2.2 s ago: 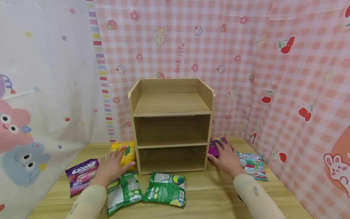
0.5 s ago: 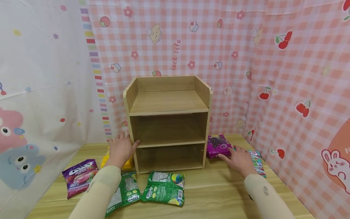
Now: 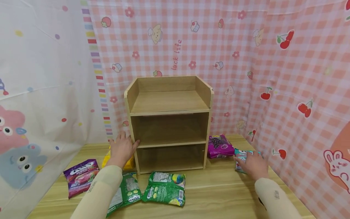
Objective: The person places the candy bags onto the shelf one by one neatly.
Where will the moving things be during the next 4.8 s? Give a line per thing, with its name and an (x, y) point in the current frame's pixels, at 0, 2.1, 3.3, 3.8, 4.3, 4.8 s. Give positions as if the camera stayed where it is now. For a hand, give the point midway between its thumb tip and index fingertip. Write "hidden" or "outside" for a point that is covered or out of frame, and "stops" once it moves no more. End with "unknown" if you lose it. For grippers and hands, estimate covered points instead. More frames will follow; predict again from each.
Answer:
teal and white candy bag: (249, 160) hidden hidden hidden (250, 155) (250, 140)

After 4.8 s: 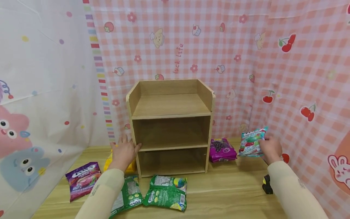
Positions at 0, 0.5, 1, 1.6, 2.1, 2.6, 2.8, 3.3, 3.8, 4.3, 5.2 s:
teal and white candy bag: (253, 144) (248, 126) (245, 106) (239, 89) (236, 76) (222, 77) (214, 80) (203, 90) (197, 95) (190, 102) (187, 106)
right hand: (257, 137) (254, 121) (252, 102) (246, 84) (244, 71) (229, 72) (222, 74) (211, 80) (205, 85) (199, 88) (185, 97)

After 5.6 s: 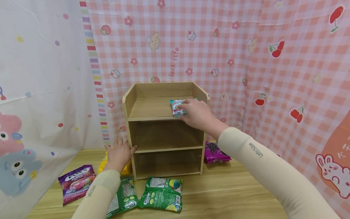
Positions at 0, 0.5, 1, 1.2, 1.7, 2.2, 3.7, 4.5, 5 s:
right hand: (177, 112) (181, 115) (182, 114) (182, 114) (182, 113) (180, 114) (176, 115) (177, 114) (181, 104)

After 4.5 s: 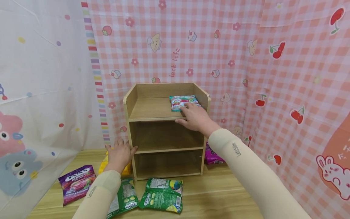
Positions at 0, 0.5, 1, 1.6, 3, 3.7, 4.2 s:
right hand: (177, 114) (181, 105) (187, 97) (198, 92) (204, 111) (204, 112) (201, 130)

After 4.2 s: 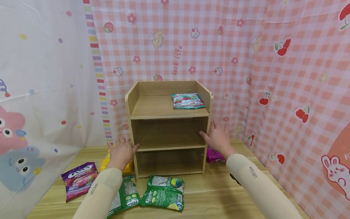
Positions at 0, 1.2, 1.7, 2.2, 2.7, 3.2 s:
left hand: (135, 141) (135, 143) (134, 147) (122, 156) (102, 164) (80, 178)
right hand: (203, 128) (204, 135) stops

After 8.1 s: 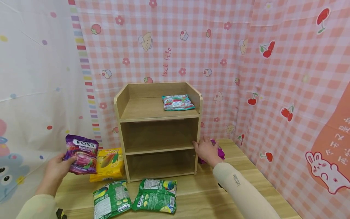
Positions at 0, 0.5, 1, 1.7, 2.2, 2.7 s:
purple Fox's berries candy bag: (81, 155) (92, 141) (97, 129) (97, 112) (85, 93) (82, 79)
left hand: (76, 152) (87, 140) (93, 130) (92, 114) (82, 97) (82, 85)

